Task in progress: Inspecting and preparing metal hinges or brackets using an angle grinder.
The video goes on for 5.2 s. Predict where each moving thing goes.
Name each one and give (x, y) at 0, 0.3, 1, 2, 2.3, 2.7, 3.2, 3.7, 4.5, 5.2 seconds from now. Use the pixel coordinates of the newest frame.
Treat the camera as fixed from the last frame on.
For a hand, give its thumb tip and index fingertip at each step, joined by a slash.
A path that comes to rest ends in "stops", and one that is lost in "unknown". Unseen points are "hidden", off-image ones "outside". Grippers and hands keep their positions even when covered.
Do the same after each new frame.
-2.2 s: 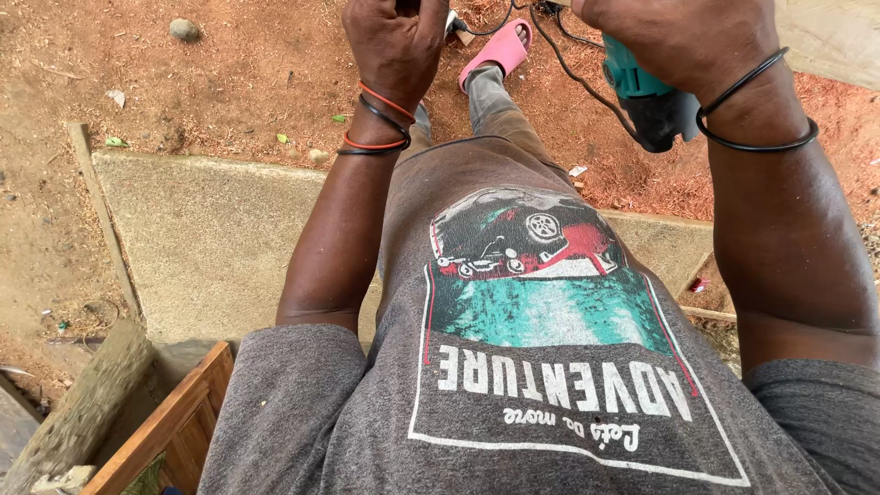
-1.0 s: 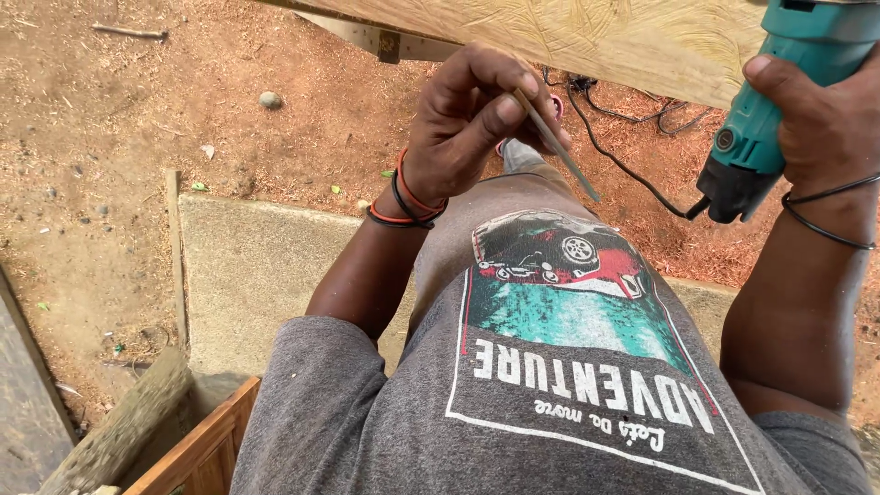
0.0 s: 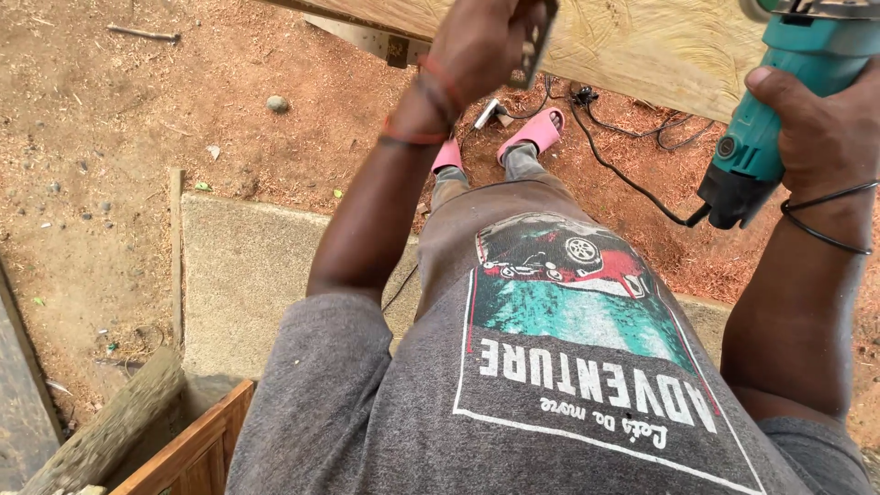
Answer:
teal angle grinder: (787, 89) (785, 86) (730, 73) (633, 73) (637, 72) (637, 73) (625, 78) (628, 76) (655, 72) (639, 74)
flat slotted metal plate: (538, 44) (526, 44) (496, 43) (482, 53) (477, 58) stops
right hand: (760, 87)/(810, 40) (750, 81)/(796, 40) (688, 80)/(729, 29) (602, 87)/(628, 28) (604, 88)/(629, 35) (606, 90)/(630, 41) (592, 96)/(617, 44) (596, 97)/(620, 43) (629, 83)/(657, 45) (606, 93)/(633, 42)

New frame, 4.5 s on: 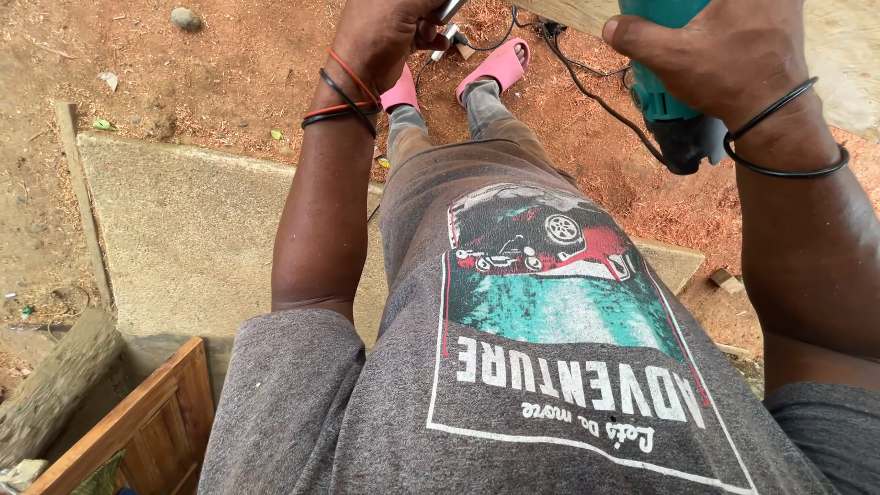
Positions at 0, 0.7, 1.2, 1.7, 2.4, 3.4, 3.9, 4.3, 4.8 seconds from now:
teal angle grinder: (664, 34) (645, 36) (640, 39) (650, 33) (640, 31) (622, 42) (613, 48) (627, 41) (660, 29)
right hand: (633, 46)/(669, 0) (605, 58)/outside (618, 57)/outside (616, 51)/outside (607, 49)/outside unknown

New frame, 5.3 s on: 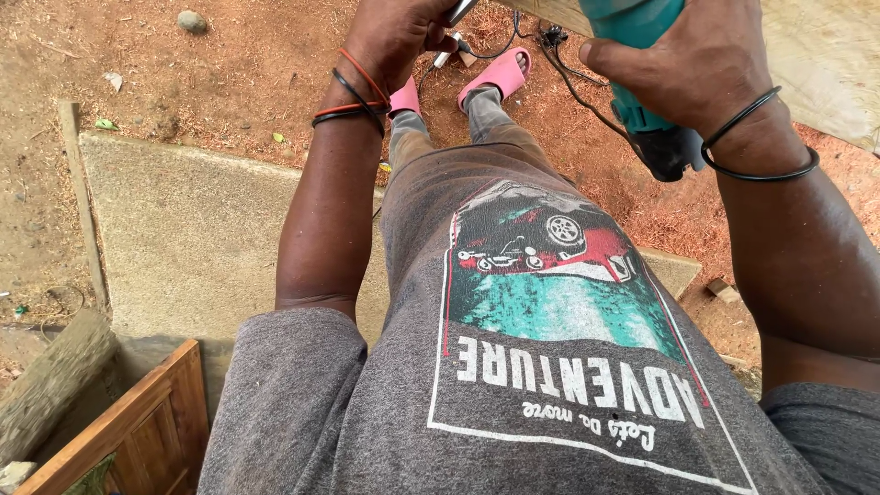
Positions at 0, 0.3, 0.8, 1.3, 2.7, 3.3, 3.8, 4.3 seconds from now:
teal angle grinder: (641, 41) (634, 44) (618, 56) (631, 49) hidden (612, 61) (627, 55) (655, 44)
right hand: (608, 63)/outside (597, 63)/outside (585, 73)/outside (601, 68)/outside unknown

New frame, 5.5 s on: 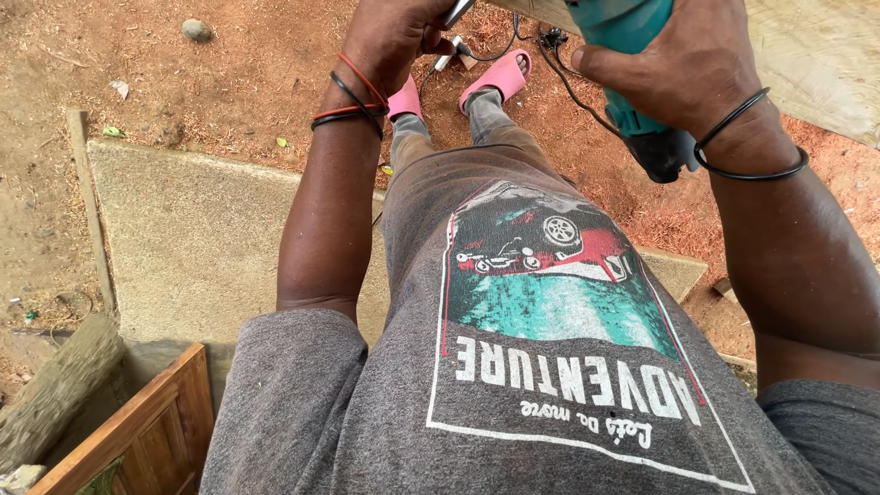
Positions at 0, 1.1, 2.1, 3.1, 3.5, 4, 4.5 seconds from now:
teal angle grinder: (628, 47) (640, 40) (617, 53) (631, 47) (608, 60) (593, 66) (604, 62)
right hand: (599, 66)/outside (603, 62)/outside (587, 74)/(621, 2) (596, 65)/(634, 2) (573, 78)/outside (557, 90)/(596, 4) (565, 86)/outside

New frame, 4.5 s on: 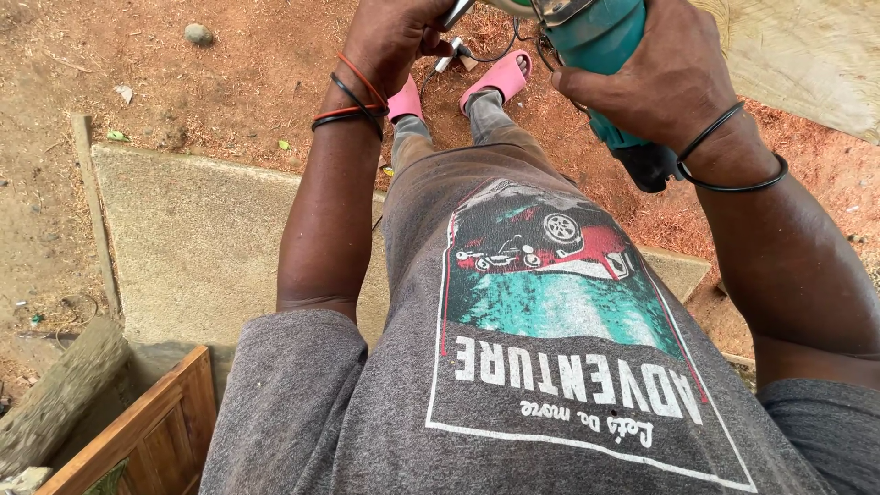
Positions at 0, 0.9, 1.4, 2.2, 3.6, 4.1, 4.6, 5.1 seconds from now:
teal angle grinder: (605, 59) (631, 49) (747, 36) (785, 63) (776, 71) (778, 74) (783, 79) (784, 79)
flat slotted metal plate: (458, 10) (457, 12) (489, 23) (558, 83) (548, 82) (548, 132) (558, 126) (571, 138)
left hand: outside/(444, 20) outside/(445, 17) (459, 33)/(469, 55) (521, 106)/(553, 99) (540, 80)/(542, 55) (537, 136)/(549, 84) (540, 131)/(554, 84) (552, 138)/(561, 96)
right hand: (566, 84)/outside (595, 69)/outside (708, 42)/outside (750, 62)/(796, 12) (740, 70)/(780, 22) (739, 72)/(779, 32) (742, 74)/(783, 32) (744, 75)/(786, 32)

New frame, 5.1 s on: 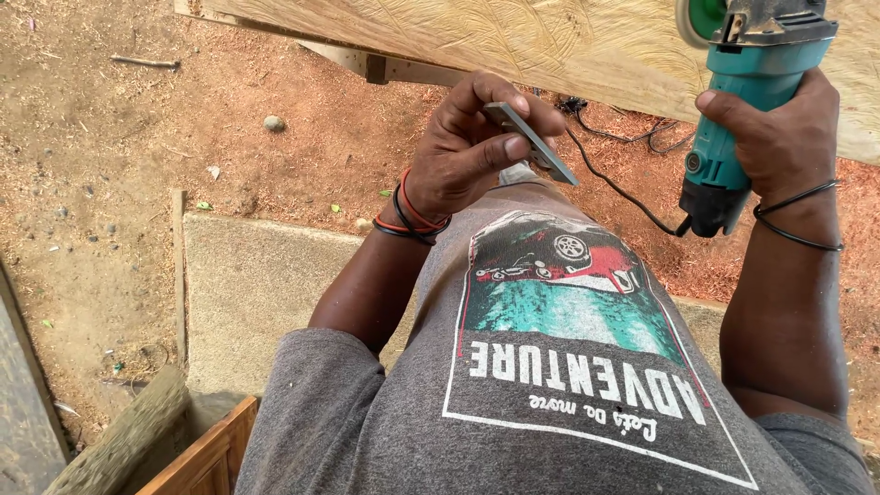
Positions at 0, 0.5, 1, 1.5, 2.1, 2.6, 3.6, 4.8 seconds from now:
flat slotted metal plate: (532, 143) (543, 162) (536, 154) (534, 146) (530, 146) (495, 107) (467, 87) outside
left hand: (518, 145)/(519, 111) (531, 166)/(529, 153) (527, 156)/(521, 121) (524, 143)/(517, 111) (518, 142)/(513, 110) (483, 104)/(496, 82) (446, 78)/(468, 73) outside

